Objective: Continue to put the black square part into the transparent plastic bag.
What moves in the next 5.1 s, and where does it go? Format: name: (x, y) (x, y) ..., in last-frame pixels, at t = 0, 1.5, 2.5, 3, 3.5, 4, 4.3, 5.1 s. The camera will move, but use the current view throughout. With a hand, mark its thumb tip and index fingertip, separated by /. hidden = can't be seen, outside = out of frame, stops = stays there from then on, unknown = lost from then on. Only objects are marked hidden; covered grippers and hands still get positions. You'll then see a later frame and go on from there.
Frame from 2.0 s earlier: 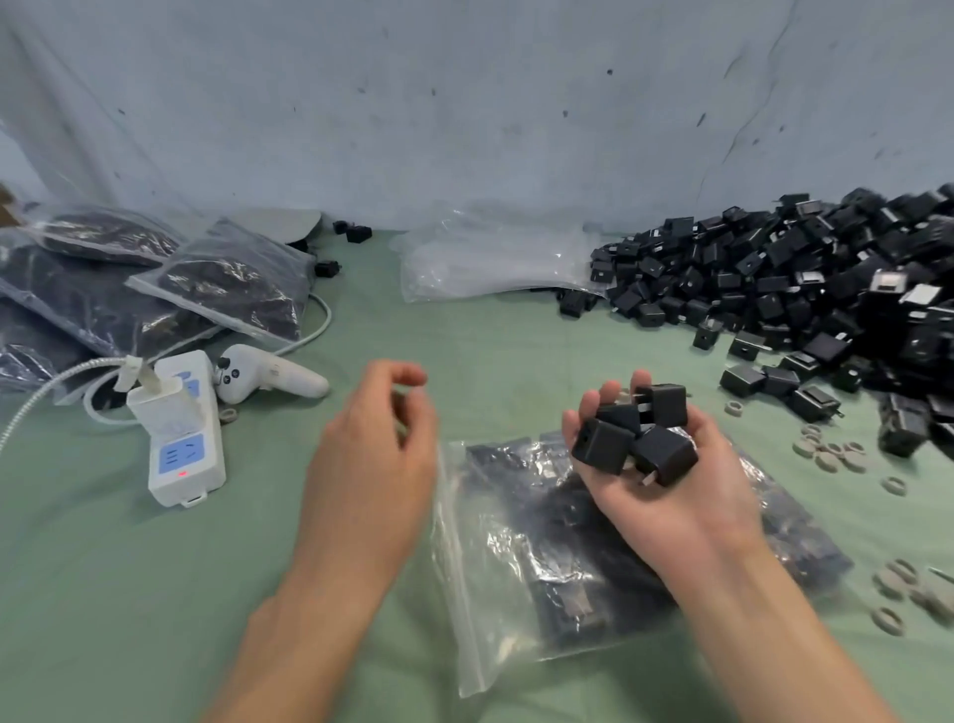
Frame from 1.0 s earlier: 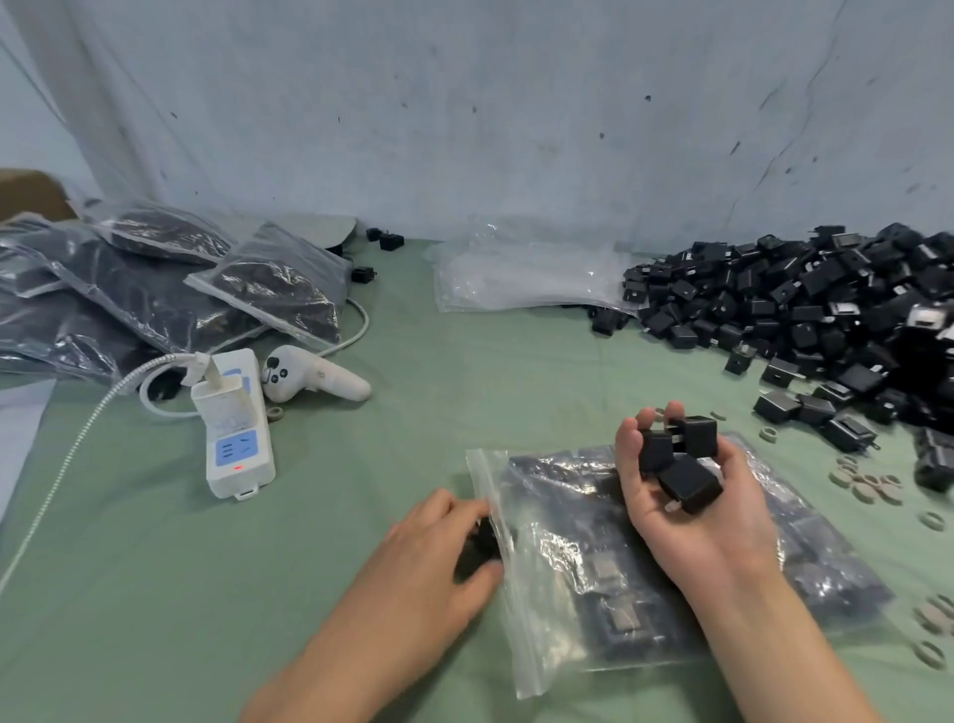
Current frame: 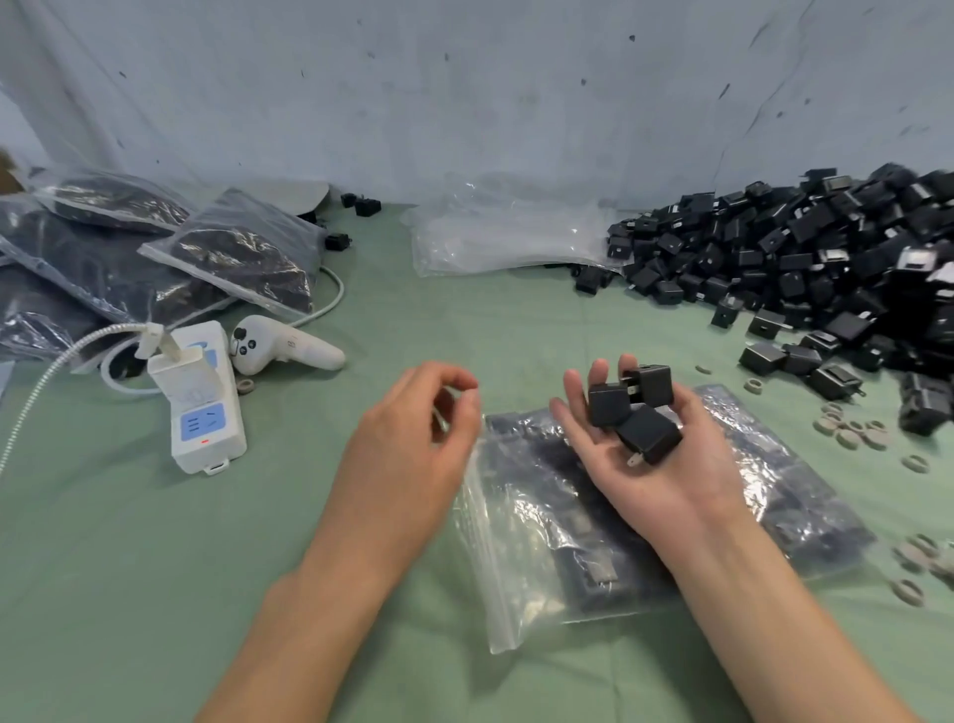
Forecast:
handful of black chargers: (637, 410) (697, 405) (562, 457) (608, 443) (620, 404) (603, 388) (595, 374) (486, 422)
black square charger: (607, 404) (482, 532) hidden hidden hidden hidden hidden hidden
black square charger: (653, 385) (704, 383) (528, 387) (441, 427) (487, 538) (508, 558) hidden hidden
left hand: (475, 391)/(478, 391) (481, 577)/(494, 504) (509, 415)/(505, 392) (457, 448)/(443, 419) (514, 574)/(499, 519) (496, 588)/(503, 528) (533, 553)/(473, 523) (498, 449)/(481, 412)
right hand: (652, 374)/(623, 354) (699, 373)/(677, 347) (562, 346)/(494, 387) (601, 348)/(562, 350) (626, 396)/(612, 355) (598, 387)/(587, 363) (602, 368)/(580, 374) (484, 453)/(488, 396)

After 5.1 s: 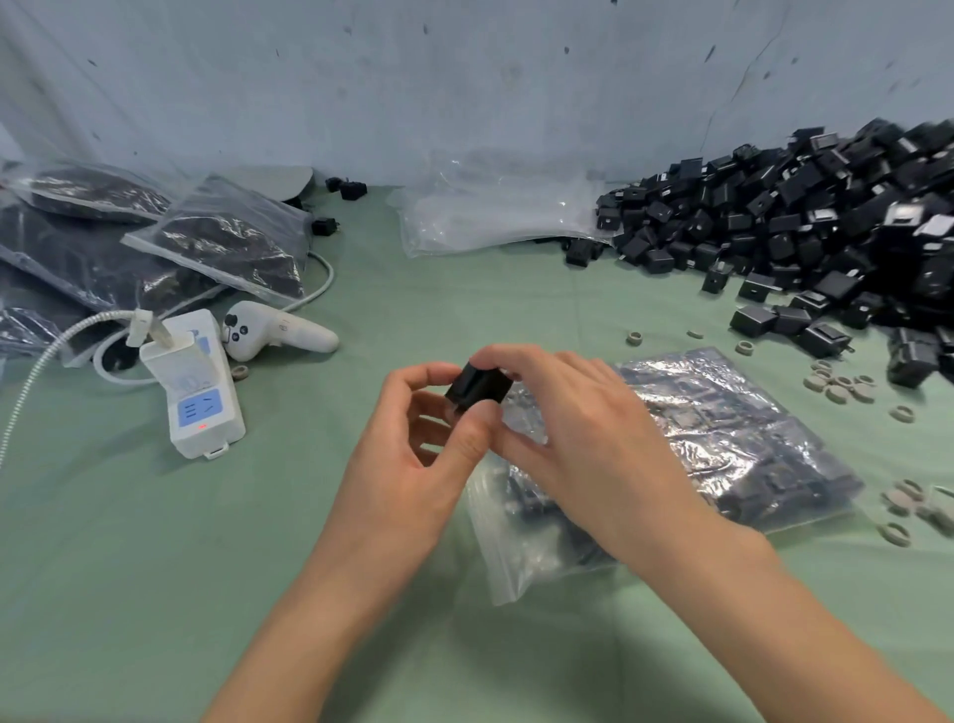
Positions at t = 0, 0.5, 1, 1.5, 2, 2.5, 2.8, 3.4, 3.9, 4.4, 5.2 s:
clear zip bag of black chargers: (656, 465) (656, 465) (634, 472) (625, 467) (621, 486) stops
handful of black chargers: (479, 388) (453, 515) (514, 551) hidden hidden hidden hidden hidden hidden hidden hidden
handful of black chargers: hidden hidden hidden hidden (804, 314) (804, 307) (807, 307) (796, 296) (832, 296) (689, 330) (701, 348)
black square charger: hidden hidden hidden hidden hidden hidden hidden hidden hidden (632, 337) (439, 449)
black square charger: hidden hidden hidden hidden hidden hidden hidden hidden hidden (710, 293) (714, 316)
black square charger: hidden hidden hidden hidden hidden hidden hidden hidden hidden (669, 319) (673, 343)
black square charger: hidden hidden hidden hidden hidden hidden hidden hidden hidden (721, 337) (727, 355)
left hand: (491, 410)/(473, 378) (457, 551)/(456, 503) (501, 578)/(513, 508) (528, 544)/(510, 540) (676, 338)/(662, 314) (843, 332)/(796, 278) (840, 327)/(789, 288) (860, 266)/(800, 302) (859, 305)/(840, 251) (620, 269)/(629, 264) (465, 458)/(461, 425)
right hand: (478, 418)/(480, 363) (654, 381)/(634, 348) (653, 382)/(636, 352) (657, 385)/(641, 358) (840, 320)/(828, 299) (916, 360)/(916, 347) (914, 353)/(908, 343) (909, 345)/(909, 335) (845, 274)/(786, 258) (721, 296)/(674, 280) (723, 315)/(681, 296)

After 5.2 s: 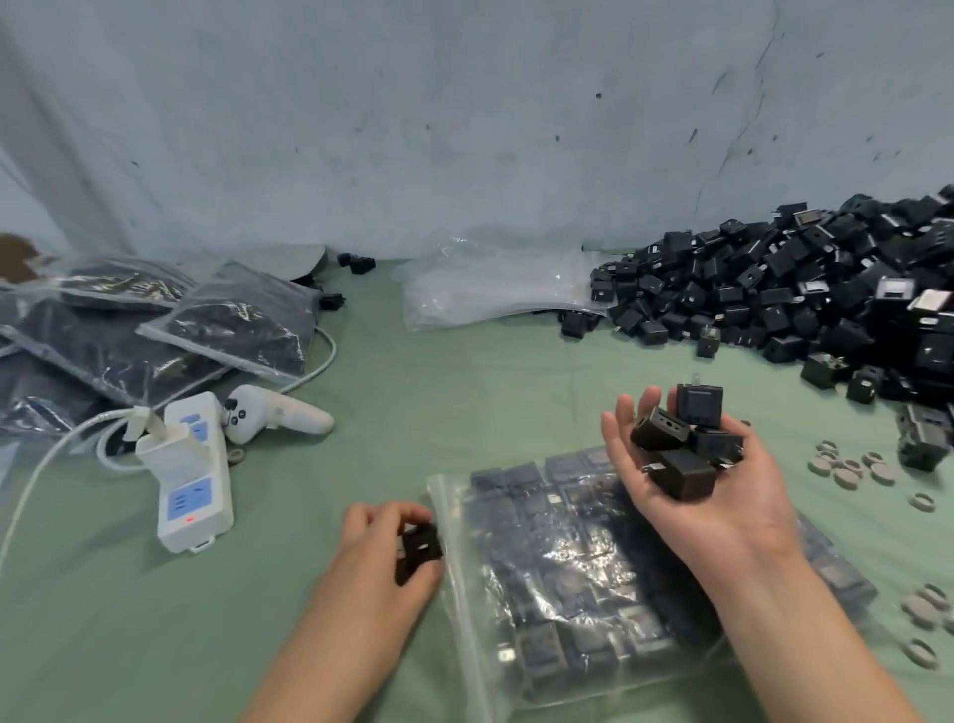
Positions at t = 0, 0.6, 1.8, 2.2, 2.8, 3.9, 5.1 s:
handful of black chargers: (687, 438) (671, 446) (674, 453) (582, 482) (608, 486) (657, 463) (667, 472)
black square charger: (420, 547) (454, 535) hidden hidden hidden hidden hidden
black square charger: (699, 404) (684, 412) (682, 413) (548, 436) (472, 507) (413, 533) hidden
black square charger: (660, 431) (648, 437) (647, 444) (554, 494) (574, 484) (629, 455) (635, 463)
black square charger: (715, 446) (702, 451) (705, 456) (593, 464) (613, 453) (674, 434) (682, 442)
left hand: (448, 556)/(443, 522) (470, 549)/(453, 518) (458, 504)/(470, 512) (495, 444)/(493, 400) (456, 479)/(459, 469) (424, 519)/(454, 514) (488, 515)/(486, 512)
right hand: (707, 405)/(666, 383) (693, 409)/(654, 389) (688, 411)/(639, 396) (559, 420)/(520, 449) (583, 415)/(539, 436) (648, 402)/(610, 413) (657, 409)/(615, 421)

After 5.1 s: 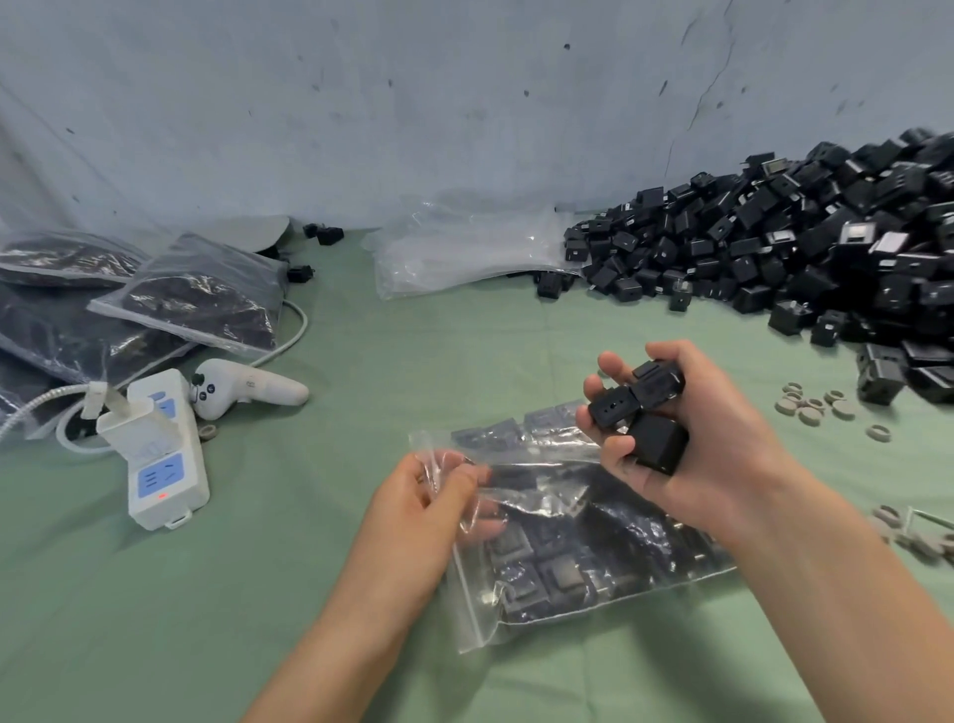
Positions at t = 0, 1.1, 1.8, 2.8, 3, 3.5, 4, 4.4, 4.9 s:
clear zip bag of black chargers: (604, 519) (598, 525) (594, 514) (594, 521) (594, 521) (594, 521) (578, 521) (590, 513) (596, 517)
handful of black chargers: (644, 413) (579, 433) (612, 447) (579, 447) (526, 494) (584, 465) (636, 438) (672, 420) (659, 397)
black square charger: (613, 407) (393, 420) (450, 509) hidden hidden hidden hidden hidden hidden
black square charger: (657, 383) (571, 401) (612, 447) (551, 417) (470, 439) (368, 522) (461, 526) hidden hidden
left hand: (471, 467)/(469, 465) (365, 394)/(370, 397) (500, 508)/(494, 472) (412, 425)/(425, 403) (490, 452)/(488, 400) (367, 515)/(374, 483) (495, 510)/(499, 498) (486, 475)/(501, 500) (480, 482)/(485, 503)
right hand: (632, 354)/(592, 367) (547, 367)/(543, 391) (572, 442)/(541, 450) (548, 376)/(493, 369) (456, 403)/(441, 398) (525, 359)/(516, 371) (585, 342)/(557, 347) (636, 331)/(604, 323) (653, 330)/(628, 321)

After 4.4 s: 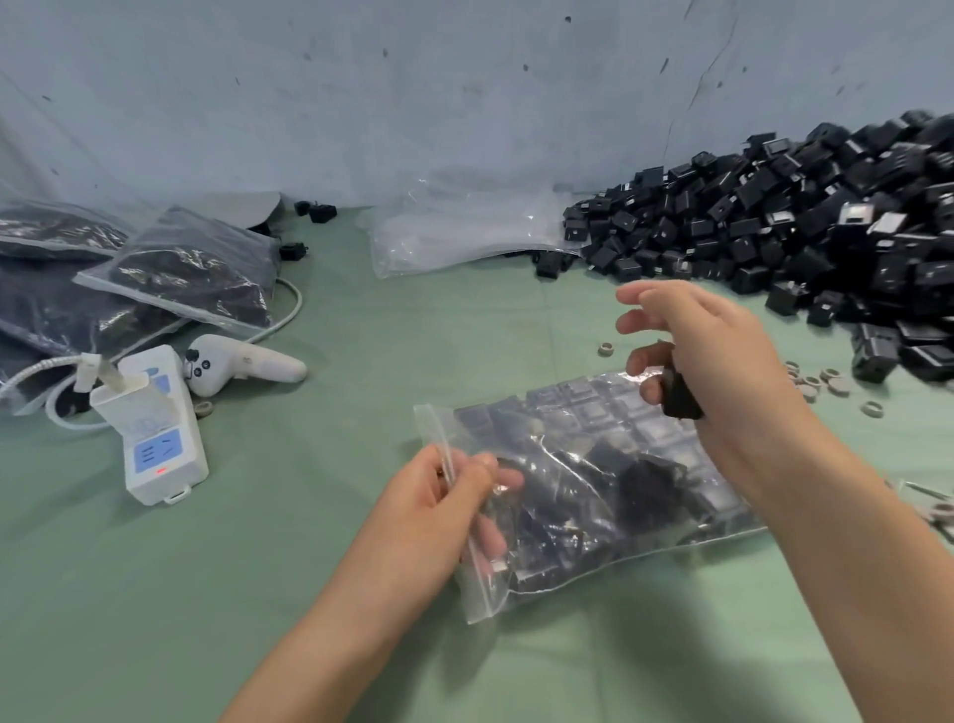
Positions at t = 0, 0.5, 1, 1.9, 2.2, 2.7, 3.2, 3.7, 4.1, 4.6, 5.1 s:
clear zip bag of black chargers: (604, 480) (607, 485) (603, 491) (613, 482) (616, 479) (610, 478) (603, 474) (596, 470) (591, 468) (587, 462) (580, 464)
handful of black chargers: (680, 392) (666, 371) (586, 383) (478, 503) hidden hidden hidden hidden hidden hidden hidden
left hand: (495, 447)/(507, 473) (488, 454)/(492, 476) (425, 396)/(431, 395) (477, 482)/(485, 477) (457, 451)/(501, 468) (506, 587)/(501, 548) (520, 590)/(507, 570) (515, 591)/(509, 577) (532, 565)/(454, 591) (535, 601)/(496, 571) (503, 585)/(483, 571)
right hand: (645, 304)/(613, 295) (661, 304)/(636, 295) (584, 360)/(561, 301) (595, 414)/(557, 405) (608, 410)/(567, 400) (637, 409)/(606, 401) (733, 430)/(699, 406) (726, 434)/(694, 409) (726, 432)/(704, 412) (731, 434)/(745, 385) (738, 432)/(744, 390)

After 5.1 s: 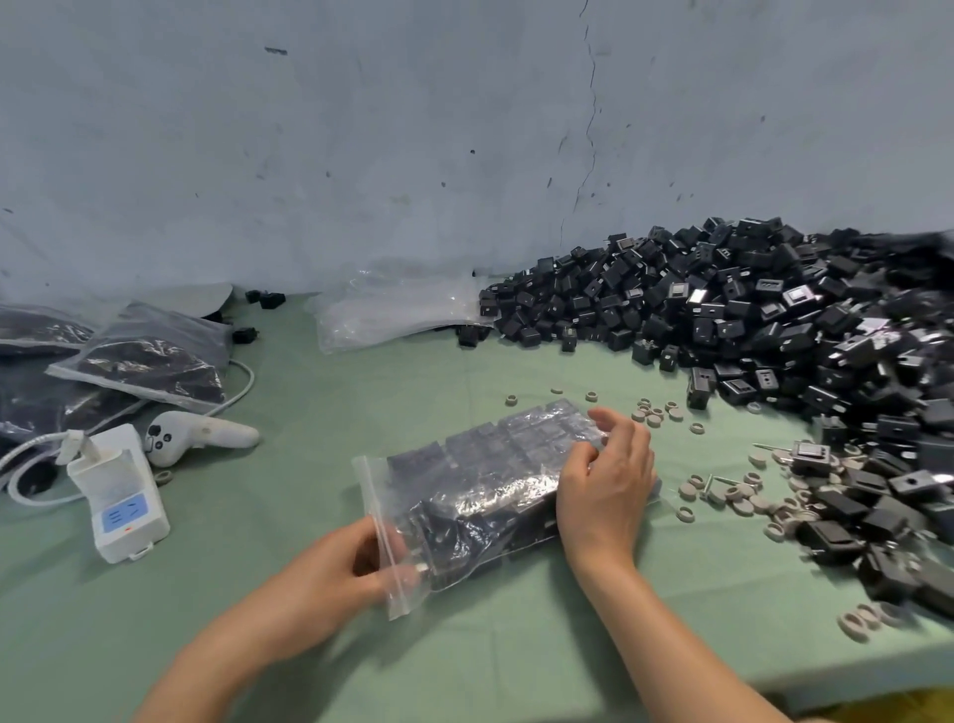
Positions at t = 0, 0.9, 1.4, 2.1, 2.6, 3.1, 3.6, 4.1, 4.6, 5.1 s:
clear zip bag of black chargers: (499, 495) (531, 484) stops
handful of black chargers: hidden hidden hidden (511, 327) (534, 343) (554, 338) (497, 296) (345, 387) (268, 501) (421, 392)
black square charger: hidden hidden hidden hidden hidden (594, 350) (635, 352) (589, 376) stops
left hand: (422, 575)/(407, 569) (545, 337)/(516, 315) (499, 345)/(486, 340) (525, 335)/(510, 316) (545, 354)/(541, 323) (571, 345)/(564, 339) (489, 258)/(521, 255) (324, 355)/(356, 344) (257, 453)/(288, 448) (452, 408)/(431, 348)
right hand: (589, 446)/(590, 416) (629, 360)/(614, 351) (584, 362)/(574, 356) (542, 341)/(555, 315) (550, 352)/(542, 335) (600, 338)/(599, 332) (641, 336)/(625, 347) (520, 355)/(506, 335) (388, 415)/(362, 385) (428, 364)/(382, 386)

